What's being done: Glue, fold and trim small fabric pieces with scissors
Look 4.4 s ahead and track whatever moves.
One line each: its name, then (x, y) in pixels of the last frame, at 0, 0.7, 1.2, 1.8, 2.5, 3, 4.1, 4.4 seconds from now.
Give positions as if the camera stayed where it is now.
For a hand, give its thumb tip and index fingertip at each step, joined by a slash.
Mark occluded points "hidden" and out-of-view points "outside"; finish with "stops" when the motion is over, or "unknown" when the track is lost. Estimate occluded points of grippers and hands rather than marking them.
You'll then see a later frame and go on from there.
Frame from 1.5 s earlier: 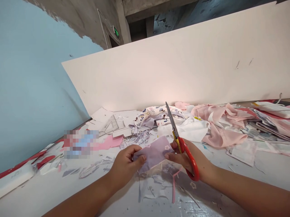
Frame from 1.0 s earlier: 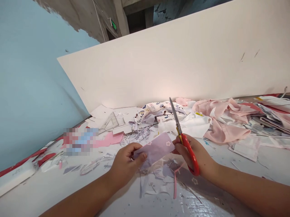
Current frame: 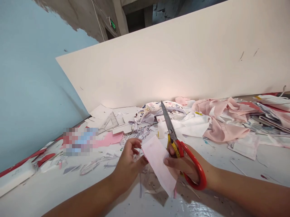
red-handled scissors: (174, 138) (178, 137) (170, 146) (170, 146) (170, 149) stops
small pink fabric rectangle: (160, 163) (137, 138) (135, 137) (126, 135) (128, 137) (130, 139) stops
left hand: (146, 154)/(141, 142) (140, 143)/(140, 144) (139, 142)/(138, 144) (135, 140)/(135, 149) (137, 141)/(138, 150) (139, 142)/(140, 151) (136, 143)/(137, 159) (137, 143)/(139, 158)
right hand: (165, 161)/(175, 155) (170, 142)/(171, 152) (169, 164)/(177, 159) (169, 169)/(174, 156) (166, 164)/(174, 157) (169, 164)/(174, 159) (169, 159)/(173, 163) (170, 160)/(175, 166)

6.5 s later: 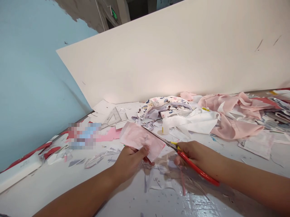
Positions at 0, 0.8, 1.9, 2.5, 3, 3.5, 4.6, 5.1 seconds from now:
red-handled scissors: (175, 147) (174, 149) (180, 135) (177, 147) (178, 147) (178, 147) (178, 149) (177, 153)
small pink fabric rectangle: (142, 140) (146, 144) (134, 133) (136, 136) (135, 137) (132, 135) (141, 139) (146, 146)
left hand: (151, 144)/(153, 160) (153, 150)/(155, 168) (141, 139)/(142, 146) (144, 140)/(146, 156) (139, 145)/(130, 156) (134, 145)/(128, 153) (145, 148)/(144, 153) (152, 152)/(152, 168)
right hand: (178, 160)/(184, 164) (174, 165)/(181, 161) (176, 144)/(178, 150) (173, 159)/(186, 158) (176, 162)/(191, 161) unknown

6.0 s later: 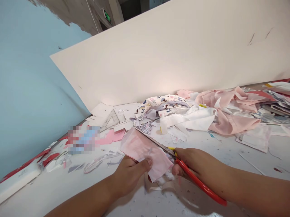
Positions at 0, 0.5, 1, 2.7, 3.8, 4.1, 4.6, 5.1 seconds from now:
red-handled scissors: (173, 154) (171, 153) hidden (177, 139) stops
small pink fabric rectangle: (146, 154) (146, 154) (147, 156) (136, 128) (137, 130) (140, 131) stops
left hand: (152, 159)/(152, 176) (151, 159)/(154, 170) (153, 163)/(154, 167) (135, 137)/(131, 137) (135, 138)/(132, 137) (137, 139)/(134, 139) (138, 140)/(136, 139) (137, 139)/(135, 142)

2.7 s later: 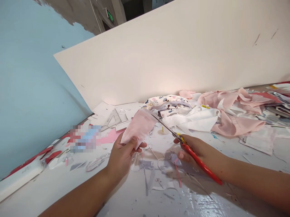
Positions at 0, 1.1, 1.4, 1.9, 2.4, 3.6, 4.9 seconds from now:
small pink fabric rectangle: (139, 128) (140, 130) (143, 131) (144, 132) (143, 132) (142, 131) (148, 135)
left hand: (138, 136)/(133, 136) (138, 137)/(135, 137) (140, 138)/(137, 139) (140, 139)/(138, 138) (140, 139)/(138, 141) (139, 138)/(136, 142) (143, 144)/(142, 145)
right hand: (176, 152)/(176, 148) (175, 151)/(176, 148) (176, 151)/(176, 148) (176, 150)/(176, 150) (178, 145)/(181, 155) (177, 150)/(187, 156) (177, 149)/(184, 155)

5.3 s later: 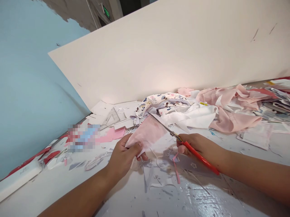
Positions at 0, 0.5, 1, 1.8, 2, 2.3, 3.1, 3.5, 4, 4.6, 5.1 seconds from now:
left hand: (141, 142)/(139, 144) (142, 144)/(140, 143) (138, 139)/(134, 132) (138, 138)/(134, 135) (138, 139)/(134, 136) (138, 139)/(134, 137) (137, 138)/(131, 133) (137, 138)/(133, 136) (137, 139)/(133, 137) stops
right hand: (174, 148)/(184, 153) (174, 146)/(183, 151) (181, 146)/(178, 149) (174, 147)/(174, 149) (174, 146)/(174, 149) (176, 146)/(178, 151) (176, 154)/(182, 153) (175, 152)/(179, 152) (176, 148)/(184, 154) (176, 151)/(186, 157) (175, 154)/(185, 155)

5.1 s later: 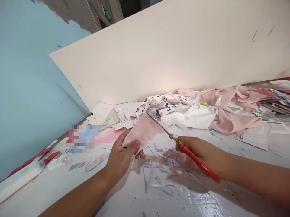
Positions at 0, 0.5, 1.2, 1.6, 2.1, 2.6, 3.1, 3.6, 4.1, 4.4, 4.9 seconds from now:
red-handled scissors: (177, 140) (178, 140) (177, 137) (180, 132) (179, 136) (178, 141) (175, 140) (174, 143) stops
small pink fabric rectangle: (143, 133) (146, 135) (147, 135) (163, 162) (160, 151) (139, 133) (130, 130) (129, 132) (130, 133) stops
left hand: (138, 140)/(136, 137) (142, 143)/(138, 140) (142, 143)/(139, 139) (152, 156)/(149, 156) (159, 161)/(160, 160) (143, 142)/(141, 147) (137, 138)/(137, 146) (138, 139)/(140, 147) (139, 140)/(143, 146) (140, 141)/(144, 148) (141, 141)/(142, 152)
right hand: (175, 155)/(185, 156) (175, 151)/(180, 153) (173, 144)/(190, 153) (175, 145)/(186, 157) (170, 154)/(181, 161) (176, 153)/(176, 153) (173, 157)/(182, 153) (172, 159)/(180, 156) (172, 157)/(179, 157) stops

